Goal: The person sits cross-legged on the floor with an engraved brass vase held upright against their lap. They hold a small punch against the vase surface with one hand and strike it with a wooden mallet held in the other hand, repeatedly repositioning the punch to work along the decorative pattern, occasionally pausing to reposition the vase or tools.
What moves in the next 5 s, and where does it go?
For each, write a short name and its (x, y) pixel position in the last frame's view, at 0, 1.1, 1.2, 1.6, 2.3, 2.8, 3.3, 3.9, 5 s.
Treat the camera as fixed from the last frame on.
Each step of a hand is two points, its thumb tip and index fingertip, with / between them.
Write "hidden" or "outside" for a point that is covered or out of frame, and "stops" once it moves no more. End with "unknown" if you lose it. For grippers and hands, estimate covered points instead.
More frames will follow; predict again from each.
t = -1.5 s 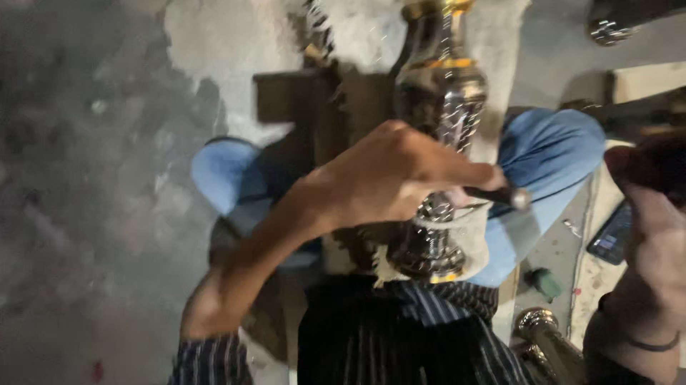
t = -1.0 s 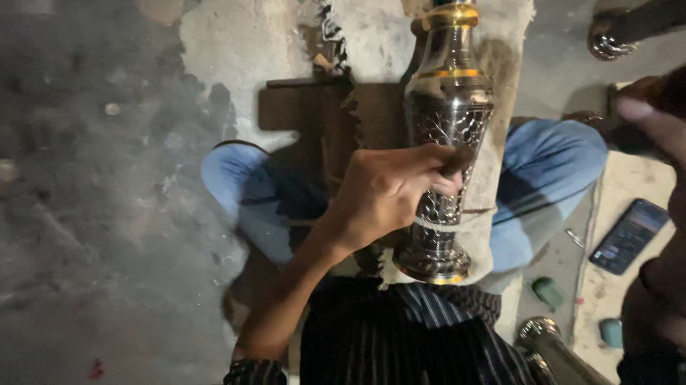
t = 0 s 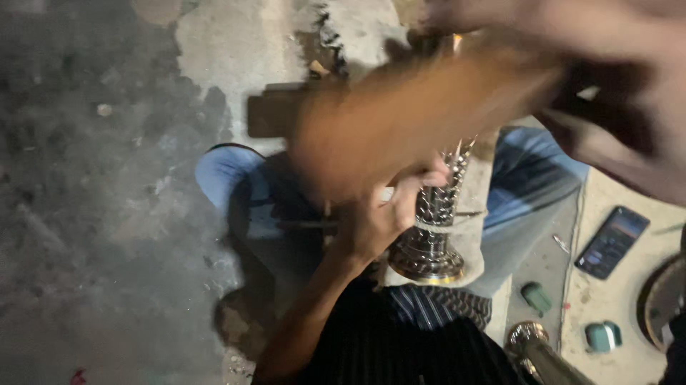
metal engraving punch: hidden (502, 184) (501, 188) (507, 199) (504, 202) (425, 140) (421, 146) (427, 156) (503, 161)
wooden mallet stick: (439, 112) (615, 178) (625, 181) (637, 191) (644, 182) (650, 186) (581, 132) (419, 113) (642, 157)
left hand: (425, 168)/(438, 175) (482, 182)/(530, 169) (480, 181)/(523, 175) (462, 174)/(526, 179) (448, 177)/(516, 178) (428, 158)/(438, 148) (438, 169)/(431, 149) (428, 163)/(437, 153) (480, 168)/(504, 156)
right hand: (547, 98)/(484, 58) (548, 186)/(606, 151) (556, 189)/(616, 154) (607, 191)/(630, 169) (602, 192)/(621, 166) (597, 193)/(613, 174) (540, 162)/(562, 148) (579, 117)/(508, 47) (594, 188)/(608, 144)

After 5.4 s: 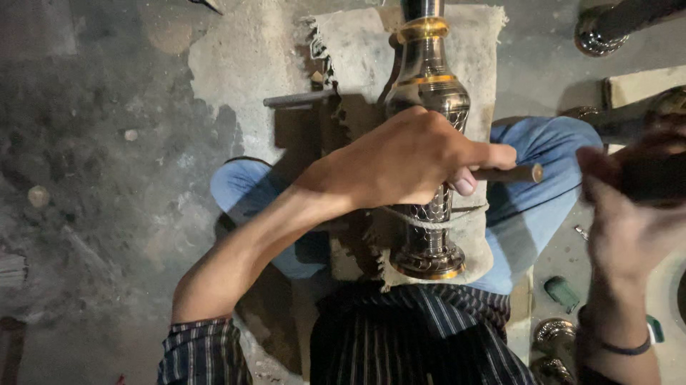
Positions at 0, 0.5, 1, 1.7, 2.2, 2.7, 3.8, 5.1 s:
metal engraving punch: (498, 173) (509, 179) (507, 194) (510, 188) (419, 126) (421, 153) (441, 148) (486, 144)
wooden mallet stick: (654, 180) (630, 204) (636, 197) (636, 201) (590, 122) (447, 108) (523, 89) (577, 102)
left hand: (469, 168)/(524, 154) (472, 170)/(531, 162) (475, 179)/(538, 175) (479, 177)/(535, 176) (437, 156)/(433, 141) (421, 164)/(427, 143) (431, 152)/(452, 132) (445, 148)/(483, 137)
right hand: (583, 170)/(613, 152) (574, 192)/(620, 177) (581, 202)/(607, 184) (570, 188)/(600, 183) (532, 153)/(566, 136) (536, 80)/(524, 32) (578, 105)/(558, 34) (559, 128)/(584, 112)

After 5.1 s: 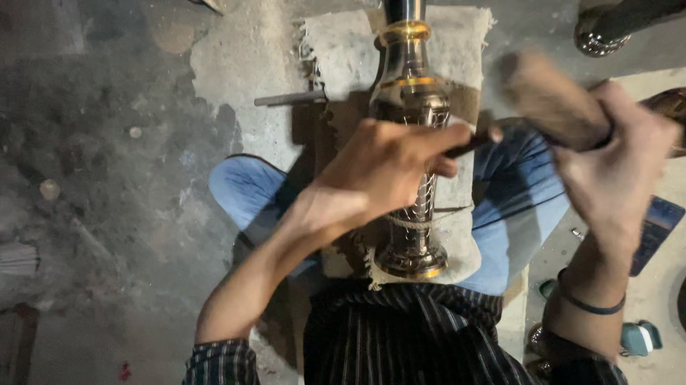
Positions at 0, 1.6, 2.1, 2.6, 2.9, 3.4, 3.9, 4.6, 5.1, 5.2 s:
metal engraving punch: (467, 145) (437, 112) (290, 83) (400, 95) (472, 120) (478, 129) (443, 125) (394, 133) (388, 152) (387, 155)
wooden mallet stick: (560, 105) (578, 129) (586, 96) (593, 67) (596, 50) (626, 79) (534, 78) (406, 96) (381, 134) (324, 132)
engraved brass vase: (413, 112) (413, 112) (413, 124) (413, 136) (413, 144) stops
left hand: (428, 149)/(464, 139) (447, 130)/(473, 113) (322, 107)/(311, 88) (416, 127)/(415, 111) (451, 132)/(474, 109) (449, 126)/(487, 106) (426, 135)/(445, 113) (388, 137)/(397, 128) (388, 155)/(398, 150) (390, 157)/(400, 150)
right hand: (542, 131)/(566, 116) (505, 143)/(544, 126) unknown

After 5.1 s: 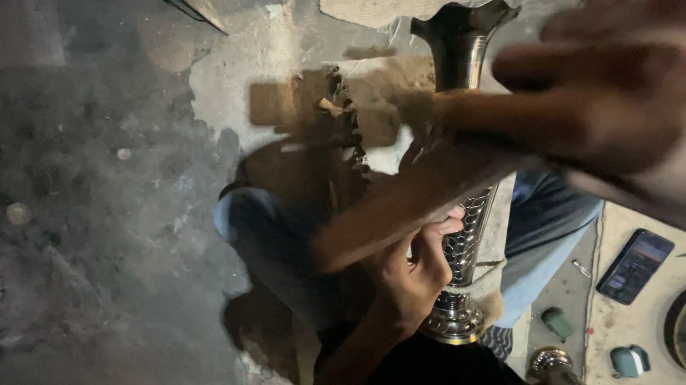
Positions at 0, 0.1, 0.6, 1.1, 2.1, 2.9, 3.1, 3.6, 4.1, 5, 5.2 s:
metal engraving punch: (435, 215) (432, 217) (420, 216) (406, 215) (442, 197) (466, 192) (471, 191) (498, 193) (504, 206) (526, 146) (450, 156)
wooden mallet stick: (429, 198) (377, 202) (426, 220) (532, 156) (445, 146) (514, 146) (530, 141) (648, 152) (677, 170) (564, 198) (521, 269)
left hand: (434, 218)/(446, 215) (434, 219)/(447, 214) (436, 221)/(447, 212) (433, 215)/(434, 212) (441, 200)/(446, 196) (447, 195)/(475, 188) (446, 199)/(479, 177) (464, 204)/(498, 185) (479, 208)/(502, 201) (529, 195)/(533, 144) (465, 190)/(469, 158)
right hand: (493, 149)/(434, 110) (450, 158)/(400, 117) (431, 144)/(365, 128) (572, 171)/(562, 113) (548, 151)/(553, 110) (595, 166)/(575, 104) (607, 172)/(589, 106) (599, 192)/(592, 142) (592, 215)/(596, 178) (515, 235)/(536, 222) (504, 286)/(513, 258)

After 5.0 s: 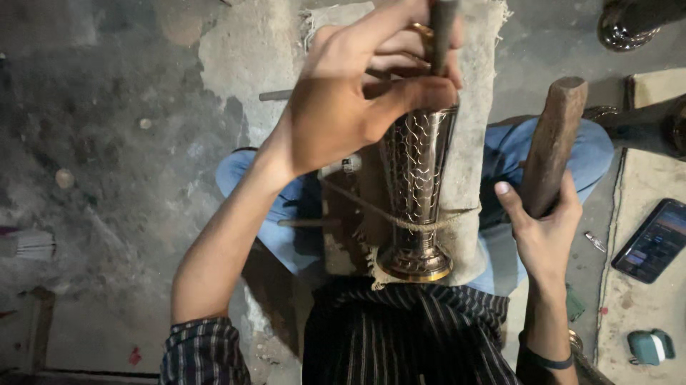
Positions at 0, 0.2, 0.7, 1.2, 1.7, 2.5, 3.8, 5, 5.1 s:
metal engraving punch: (441, 45) (382, 72) (308, 172) (375, 143) (496, 167) (470, 157) (472, 154) (322, 181) (324, 180)
wooden mallet stick: (551, 148) (499, 220) (384, 331) (499, 243) (628, 208) (632, 151) (621, 153) (442, 301) (443, 305)
engraved brass vase: (418, 128) (418, 128) (413, 123) (426, 102) (426, 102) (426, 102) (426, 102) (414, 120) (412, 122)
left hand: (448, 100)/(449, 43) (401, 109)/(402, 73) (328, 183)/(314, 164) (395, 165)/(395, 146) (465, 151)/(515, 145) (442, 140)/(479, 133) (454, 164)/(477, 148) (342, 193)/(331, 179) (344, 194)/(334, 182)
right hand: (498, 188)/(523, 175) (481, 238)/(491, 209) (431, 300)/(409, 289) (493, 270)/(502, 226) (593, 213)/(620, 193) (640, 182)/(636, 181) (573, 194)/(581, 159) (449, 288)/(431, 254) (446, 286)/(427, 254)

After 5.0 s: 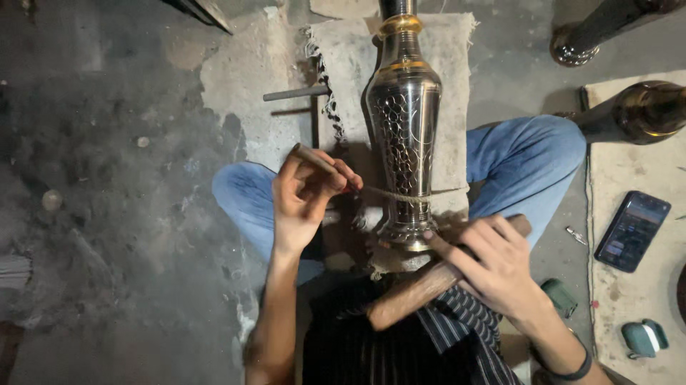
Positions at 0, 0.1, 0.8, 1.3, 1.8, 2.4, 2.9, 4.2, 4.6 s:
metal engraving punch: (324, 165) (326, 163) (319, 107) (431, 72) (494, 123) (489, 125) (432, 99) (425, 99) (477, 110)
wooden mallet stick: (442, 276) (443, 280) (446, 280) (495, 197) (578, 144) (580, 134) (514, 46) (474, 74) (599, 144)
engraved brass vase: (404, 109) (403, 110) (404, 110) (402, 59) stops
left hand: (343, 175)/(331, 163) (345, 175)/(335, 165) (344, 122)/(330, 110) (430, 101)/(435, 74) (461, 118)/(511, 105) (453, 108)/(508, 95) (412, 111)/(433, 86) (411, 109)/(425, 89) (427, 100)/(497, 88)
right hand: (447, 265)/(428, 231) (444, 263)/(424, 231) (455, 265)/(445, 254) (487, 215)/(493, 195) (531, 148)/(566, 133) (558, 145)/(588, 117) (518, 93)/(520, 60) (539, 85)/(542, 68) (560, 166)/(573, 154)

